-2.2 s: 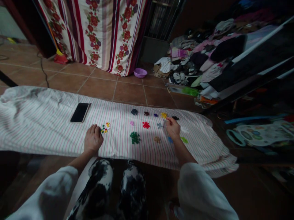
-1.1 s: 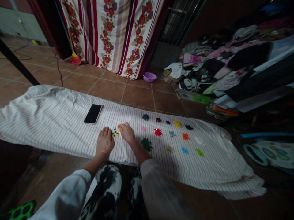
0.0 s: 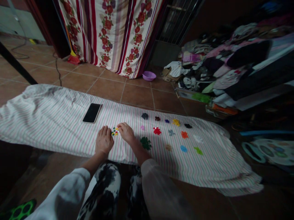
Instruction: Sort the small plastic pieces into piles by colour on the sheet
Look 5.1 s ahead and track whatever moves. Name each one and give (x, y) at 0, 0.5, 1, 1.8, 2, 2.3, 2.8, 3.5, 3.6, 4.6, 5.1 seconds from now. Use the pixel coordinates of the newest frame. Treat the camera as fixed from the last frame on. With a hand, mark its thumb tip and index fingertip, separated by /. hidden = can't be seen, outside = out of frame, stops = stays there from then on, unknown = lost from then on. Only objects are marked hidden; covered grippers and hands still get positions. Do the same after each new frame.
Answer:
small orange plastic piece: (118, 127) (120, 128) (122, 127) (139, 127) (153, 129) (168, 131) (175, 133) (183, 134) (183, 134) hidden hidden
right hand: (119, 128)/(117, 128) (122, 128)/(120, 127) (122, 129)/(121, 127) (140, 130)/(137, 127) (154, 132)/(151, 128) (169, 134)/(168, 130) unknown

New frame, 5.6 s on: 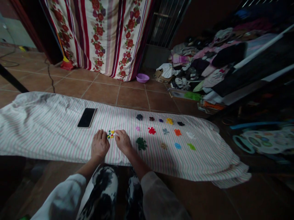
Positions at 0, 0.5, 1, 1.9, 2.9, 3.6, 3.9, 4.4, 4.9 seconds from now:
small yellow plastic piece: (113, 131) (113, 131) (112, 133) (115, 131) hidden (129, 130) (140, 126) (168, 123) (170, 120)

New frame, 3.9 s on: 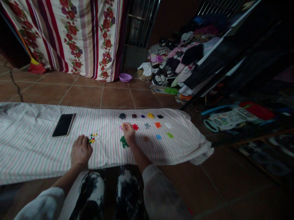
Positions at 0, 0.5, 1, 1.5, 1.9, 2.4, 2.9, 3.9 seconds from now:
small yellow plastic piece: (123, 125) (149, 117) (150, 115) (150, 115) hidden hidden hidden hidden
right hand: (124, 127)/(122, 125) (150, 118)/(149, 117) (152, 116)/(150, 114) (152, 116)/(149, 114) (152, 116)/(151, 113) (148, 118)/(151, 114) (148, 118)/(152, 114) (148, 116)/(148, 115)

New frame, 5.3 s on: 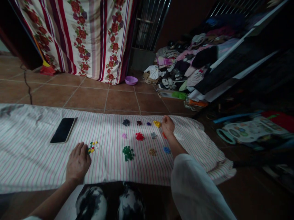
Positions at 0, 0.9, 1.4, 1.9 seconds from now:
right hand: (164, 119)/(162, 117) (101, 146)/(97, 141) (98, 144)/(96, 142) (100, 143)/(100, 141)

